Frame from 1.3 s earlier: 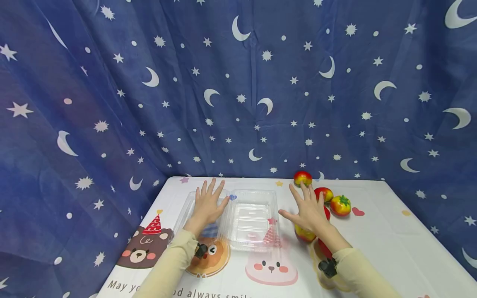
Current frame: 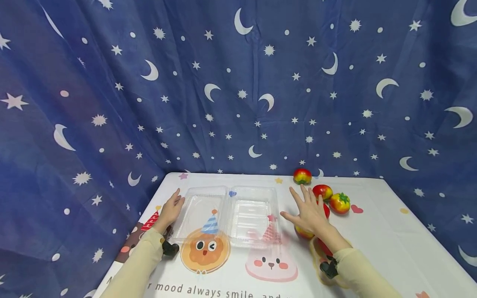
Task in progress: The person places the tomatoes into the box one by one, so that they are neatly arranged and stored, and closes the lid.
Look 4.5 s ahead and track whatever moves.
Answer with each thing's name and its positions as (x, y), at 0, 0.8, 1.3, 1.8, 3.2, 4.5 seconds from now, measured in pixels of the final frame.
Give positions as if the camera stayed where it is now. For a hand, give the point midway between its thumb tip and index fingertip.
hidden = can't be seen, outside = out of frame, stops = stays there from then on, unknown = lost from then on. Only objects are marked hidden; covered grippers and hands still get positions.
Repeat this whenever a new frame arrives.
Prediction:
red-yellow tomato: (323, 193) (323, 193) (320, 189) (324, 190) (293, 180) (247, 190)
right hand: (285, 201) (310, 188) (317, 190) (324, 190) (298, 177) (251, 186)

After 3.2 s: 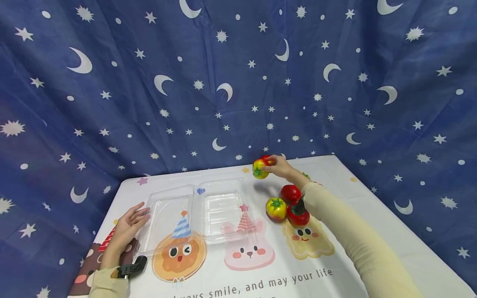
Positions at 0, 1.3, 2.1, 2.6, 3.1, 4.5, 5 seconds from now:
red-yellow tomato: (260, 169) (216, 186) (211, 195) (211, 196) (212, 194) (217, 192) (211, 193)
right hand: (263, 165) (219, 181) (213, 190) (214, 190) (216, 188) (218, 188) (214, 188)

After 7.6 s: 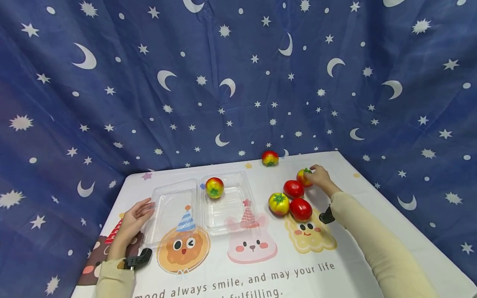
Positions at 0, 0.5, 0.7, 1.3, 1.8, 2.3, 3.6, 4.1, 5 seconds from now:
red-yellow tomato: (305, 177) (303, 177) (303, 177) (302, 175) (298, 172) (288, 171) (261, 173) (252, 173) (227, 183)
right hand: (308, 172) (308, 174) (306, 174) (305, 172) (300, 169) (289, 167) (261, 170) (252, 170) (227, 183)

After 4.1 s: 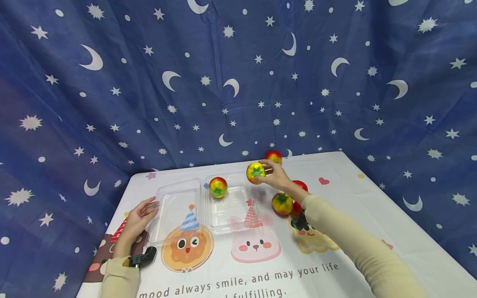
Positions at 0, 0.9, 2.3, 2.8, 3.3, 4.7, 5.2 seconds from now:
red-yellow tomato: (256, 173) (231, 183) (219, 200) stops
right hand: (256, 170) (231, 182) (217, 201) (219, 200) (225, 197) (276, 192) (276, 198)

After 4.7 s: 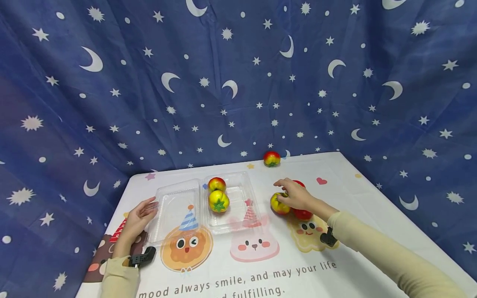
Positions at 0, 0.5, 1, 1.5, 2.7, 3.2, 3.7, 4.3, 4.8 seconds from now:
red-yellow tomato: (280, 204) (278, 204) (279, 204) (273, 190) (228, 209) (221, 215) stops
right hand: (275, 192) (275, 198) (274, 200) (270, 186) (227, 205) (221, 212) (219, 216) (227, 204) (257, 191)

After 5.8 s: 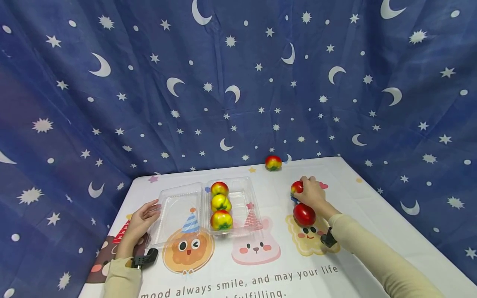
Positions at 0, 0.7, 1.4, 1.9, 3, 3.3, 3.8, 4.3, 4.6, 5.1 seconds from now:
red-yellow tomato: (299, 190) (306, 187) (289, 184) (273, 179) (244, 182) (240, 186) (238, 190) stops
right hand: (297, 189) (305, 189) (290, 181) (274, 176) (246, 178) (242, 182) (240, 186) (239, 186) (242, 185) (256, 182)

